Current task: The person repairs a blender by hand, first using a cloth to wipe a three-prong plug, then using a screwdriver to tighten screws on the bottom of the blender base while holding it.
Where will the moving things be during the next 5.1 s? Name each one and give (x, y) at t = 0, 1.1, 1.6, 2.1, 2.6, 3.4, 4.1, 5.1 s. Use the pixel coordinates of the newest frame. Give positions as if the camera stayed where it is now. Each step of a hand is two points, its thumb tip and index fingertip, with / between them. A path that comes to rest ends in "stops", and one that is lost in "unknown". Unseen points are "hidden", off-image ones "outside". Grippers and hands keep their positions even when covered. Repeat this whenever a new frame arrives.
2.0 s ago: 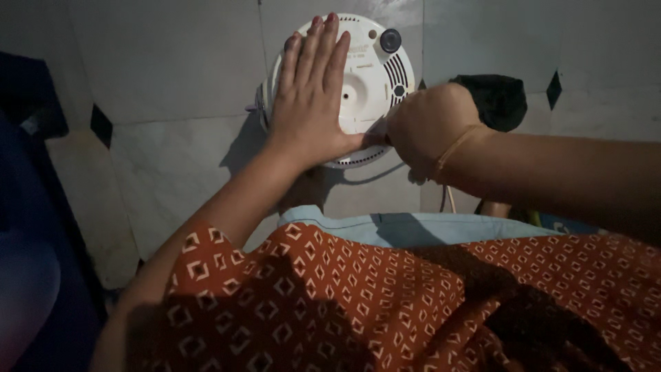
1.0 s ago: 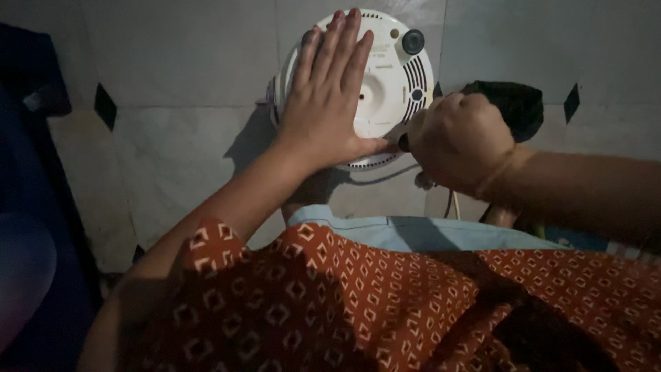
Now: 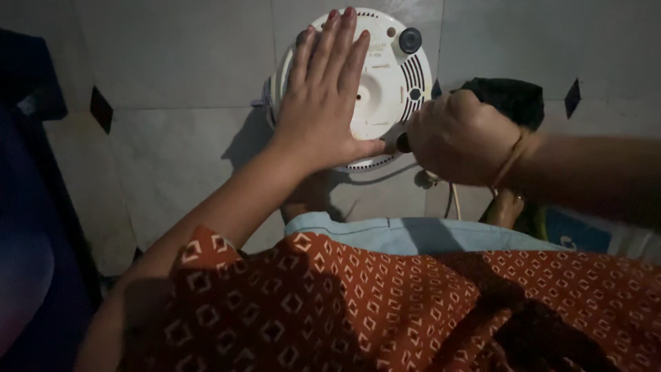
purple and white blender base: (352, 89) (343, 94) (342, 93) (346, 99) (350, 99) (351, 108) (349, 106) (341, 106)
yellow-handled screwdriver: hidden (491, 91) (480, 79) (448, 53) (446, 116) (496, 103) (473, 97) (529, 53)
left hand: (383, 145)/(360, 32) (392, 151)/(353, 39) (399, 148)/(356, 45) (389, 146)/(363, 51) (376, 154)/(345, 75) (381, 142)/(359, 67) (384, 130)/(364, 72) (378, 133)/(356, 74)
right hand: (423, 150)/(452, 133) (510, 100)/(508, 83) (469, 88)/(470, 68) (435, 56)/(430, 39) (434, 113)/(438, 100) (509, 104)/(519, 106) (483, 105)/(501, 107) (570, 38)/(543, 55)

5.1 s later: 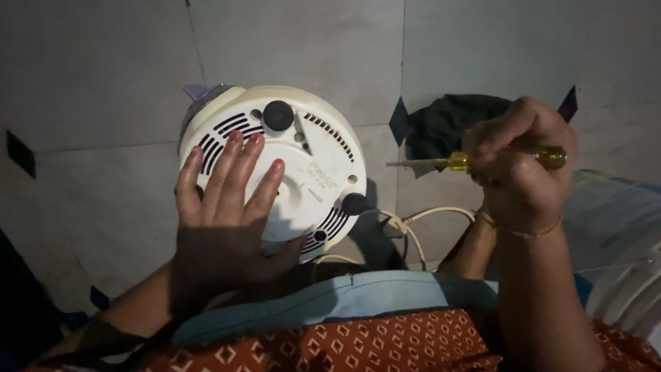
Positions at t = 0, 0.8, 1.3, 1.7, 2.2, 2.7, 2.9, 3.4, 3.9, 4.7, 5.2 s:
purple and white blender base: (273, 176) (271, 178) (277, 173) (286, 162) (321, 130) (247, 111) (256, 118) (245, 115) (187, 128) (161, 137) (162, 139)
yellow-handled screwdriver: (475, 161) (409, 156) (398, 170) (372, 185) (345, 201) (324, 213) (313, 218) (321, 203) hidden hidden (404, 101)
left hand: (303, 229)/(273, 164) (136, 126)/(166, 136) (197, 124)/(232, 131) (206, 127)/(241, 129) (228, 121)/(259, 120) (181, 162)/(139, 144) (223, 158)/(199, 166) (197, 146)/(155, 137) (54, 175)/(97, 154) (42, 189)/(77, 166) (47, 182)/(79, 166)
right hand: (519, 162)/(494, 160) (382, 143)/(373, 140) (370, 157)/(363, 133) (350, 232)/(365, 152) (384, 186)/(374, 168) (331, 167)/(305, 192) (309, 171)/(289, 187) (317, 159)/(290, 175) (269, 182)/(281, 167) (319, 186)/(319, 136) (397, 93)/(390, 62)

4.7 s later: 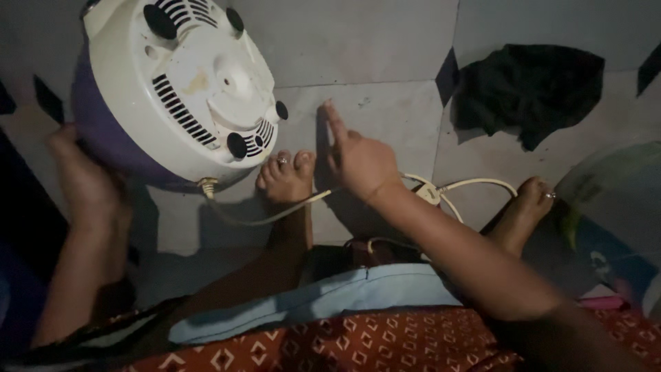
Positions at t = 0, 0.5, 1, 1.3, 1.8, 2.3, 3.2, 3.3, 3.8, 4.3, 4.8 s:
purple and white blender base: (176, 91) (175, 93) (180, 94) (182, 97) (186, 98) (199, 98) (318, 108) (324, 108) (321, 113) (314, 110) (308, 113)
yellow-handled screwdriver: hidden (430, 69) (382, 118) (357, 127) (333, 121) (303, 112) (404, 195) (410, 193) (404, 197) (478, 171) (331, 142)
left hand: (59, 131)/(95, 114) (63, 124)/(96, 113) (69, 126)/(100, 115) (70, 130)/(106, 110) (81, 132)/(112, 115) (92, 135)/(127, 113) (263, 123)/(253, 91) (239, 114)/(235, 87) (286, 159)/(283, 121) (316, 175)/(292, 117) (316, 189)/(285, 108)
right hand: (330, 155)/(334, 102) (424, 59)/(420, 24) (375, 126)/(374, 105) (351, 128)/(345, 100) (327, 127)/(321, 109) (275, 114)/(290, 80) (379, 183)/(422, 134) (384, 185)/(427, 134) (377, 187)/(413, 139) (489, 167)/(503, 146) (359, 152)/(381, 118)

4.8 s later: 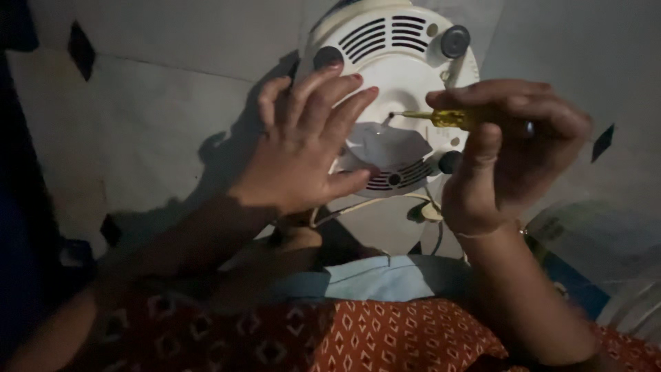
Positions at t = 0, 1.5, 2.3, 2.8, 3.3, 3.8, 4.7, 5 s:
yellow-handled screwdriver: (460, 119) (414, 126) (436, 122) (436, 115) (419, 137) (442, 123) (471, 153) (414, 156)
left hand: (368, 175)/(368, 92) (385, 187)/(370, 87) (380, 181)/(375, 88) (371, 175)/(371, 86) (384, 176)/(369, 87) (381, 178)/(369, 87) (327, 172)/(301, 169) (329, 159)/(328, 138)
right hand: (491, 129)/(517, 103) (422, 133)/(414, 109) (441, 136)/(456, 113) (442, 128)/(458, 103) (449, 154)/(462, 148) (481, 130)/(491, 130) (534, 165)/(532, 154) (453, 169)/(450, 160)

